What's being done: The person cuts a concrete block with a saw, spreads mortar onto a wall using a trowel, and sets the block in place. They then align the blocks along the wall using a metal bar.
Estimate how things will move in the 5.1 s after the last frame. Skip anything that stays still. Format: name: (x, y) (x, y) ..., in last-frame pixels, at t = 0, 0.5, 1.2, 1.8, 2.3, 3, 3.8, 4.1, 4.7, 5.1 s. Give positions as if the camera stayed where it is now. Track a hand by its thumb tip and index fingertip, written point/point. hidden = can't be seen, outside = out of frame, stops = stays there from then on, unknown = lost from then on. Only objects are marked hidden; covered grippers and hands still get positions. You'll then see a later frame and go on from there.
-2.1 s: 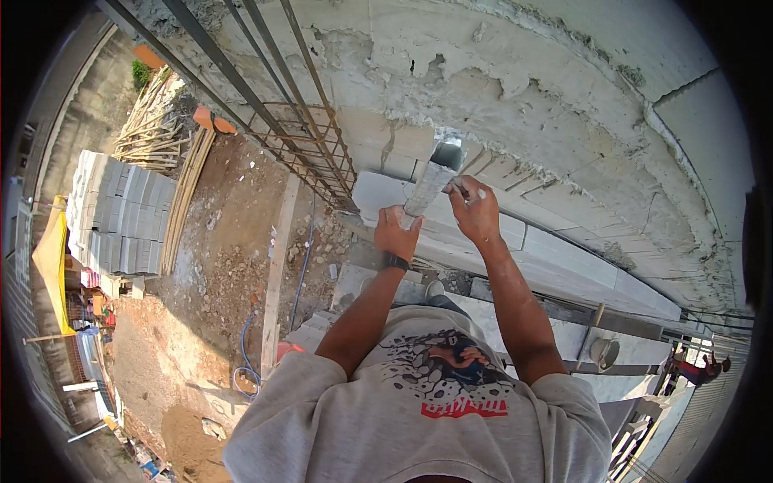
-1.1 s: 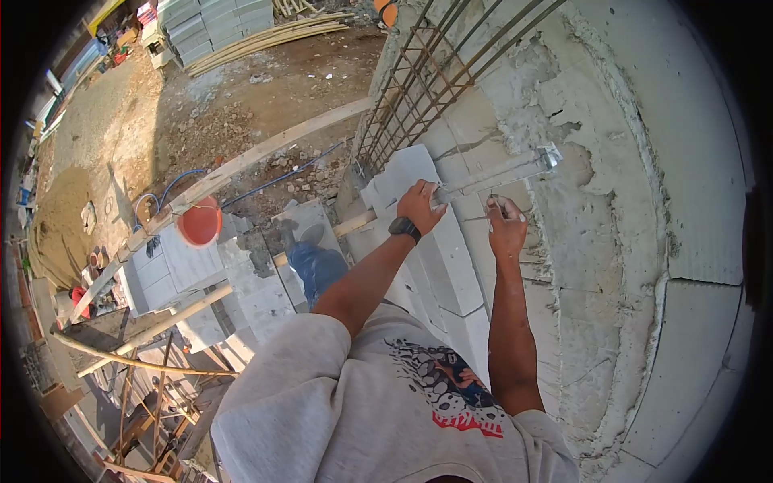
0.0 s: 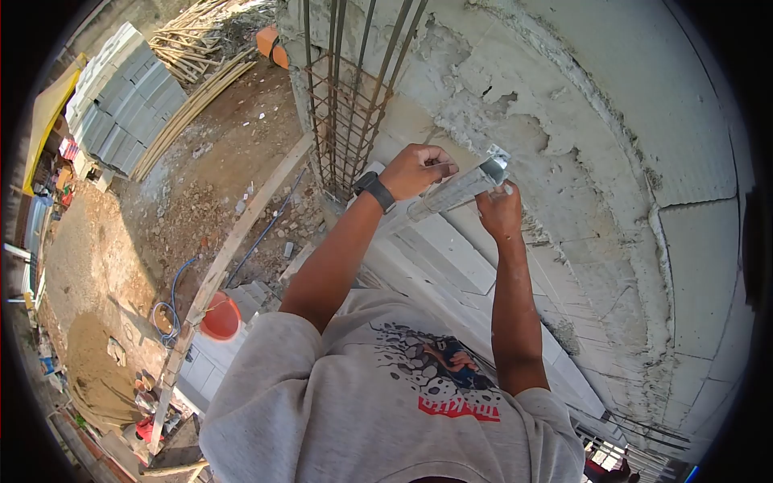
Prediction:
hollow square metal bar: (447, 196) (473, 188) (460, 194) (457, 193) (454, 193) (451, 196) (449, 198) (456, 199) (459, 203) (447, 201)
left hand: (451, 170)/(451, 171) (450, 176)/(457, 171) (449, 201)/(456, 177) (455, 201)/(455, 176) (456, 201)/(455, 176) (443, 185)/(450, 175) (444, 185)/(451, 172) (451, 184)/(469, 162) (450, 185)/(464, 172) (447, 184)/(457, 172)
right hand: (477, 186)/(477, 175) (480, 191)/(481, 184) (459, 225)/(479, 213) (478, 205)/(493, 196) (465, 213)/(480, 192) (469, 207)/(471, 178) (463, 205)/(475, 196) stops

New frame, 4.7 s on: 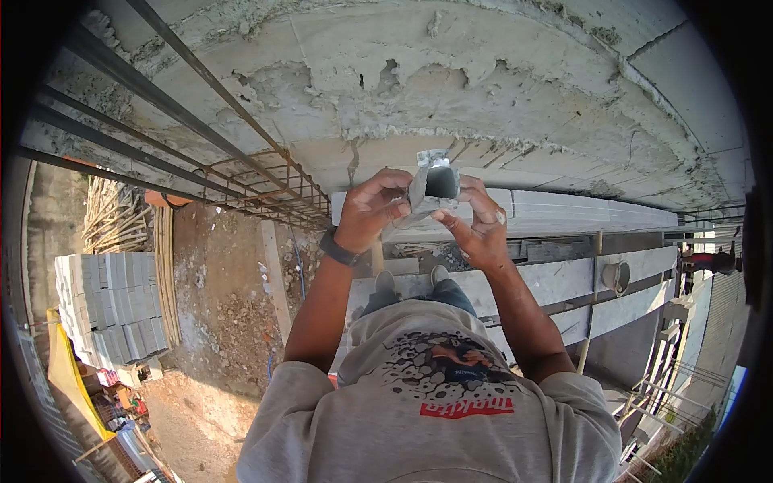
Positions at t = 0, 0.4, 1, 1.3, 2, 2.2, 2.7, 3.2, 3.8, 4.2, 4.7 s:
hollow square metal bar: (429, 198) (426, 203) (418, 197) (394, 208) (378, 203) (378, 203) (372, 200) (375, 199) stops
left hand: (408, 209)/(410, 183) (404, 208)/(404, 184) (396, 213)/(390, 160) (384, 225)/(377, 198) (403, 233)/(400, 215) (400, 231)/(398, 212) (397, 234)/(394, 210) (396, 233)/(396, 212) stops
right hand: (436, 217)/(446, 196) (437, 219)/(442, 206) (445, 224)/(455, 202) (452, 231)/(452, 224) (413, 224)/(410, 218) (416, 226)/(412, 219) (417, 229)/(413, 219) (407, 236)/(405, 228) (416, 230)/(411, 216) stops

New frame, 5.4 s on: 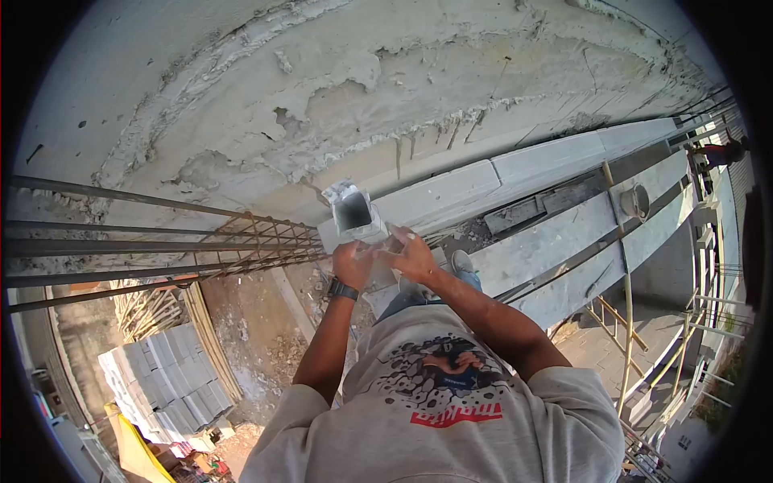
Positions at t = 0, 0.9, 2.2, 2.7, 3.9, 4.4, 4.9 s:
left hand: (375, 249)/(368, 247) (369, 245)/(361, 233) (375, 245)/(367, 231) (379, 244)/(372, 232) (371, 246)/(365, 232) stops

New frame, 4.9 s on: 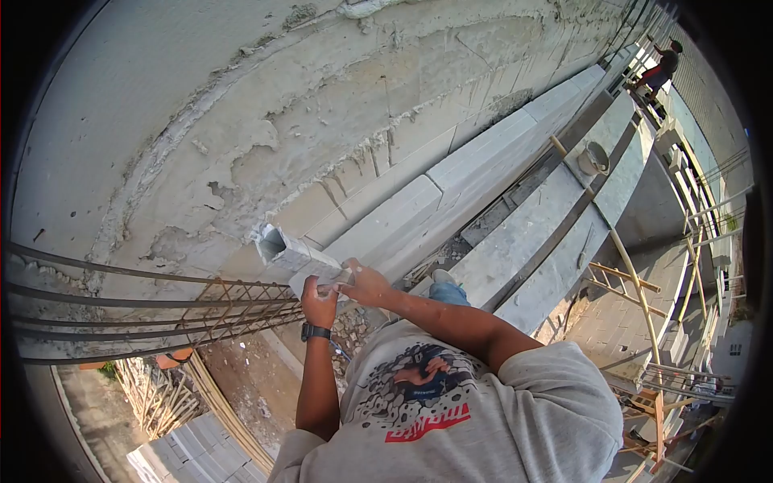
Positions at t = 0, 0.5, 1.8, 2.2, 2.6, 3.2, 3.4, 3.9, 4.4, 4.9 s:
hollow square metal bar: (314, 263) (305, 261) (290, 259) (289, 261) (305, 269) (298, 272) (297, 274) (299, 276) (342, 273) (318, 275)
left hand: (335, 287)/(321, 276) (330, 284)/(321, 274) (301, 271)/(290, 261) (304, 272)/(289, 256) (318, 282)/(292, 261) (338, 278)/(329, 268) (338, 279)/(330, 267) (337, 281)/(325, 270) (354, 311)/(342, 308) (419, 257)/(393, 240)
right hand: (338, 288)/(348, 266) (337, 289)/(348, 267) (312, 265)/(302, 243) (317, 266)/(309, 241) (364, 252)/(366, 250) (342, 278)/(345, 264) (340, 280)/(343, 262) (345, 286)/(346, 264) (406, 280)/(409, 272) (538, 271)/(542, 274)

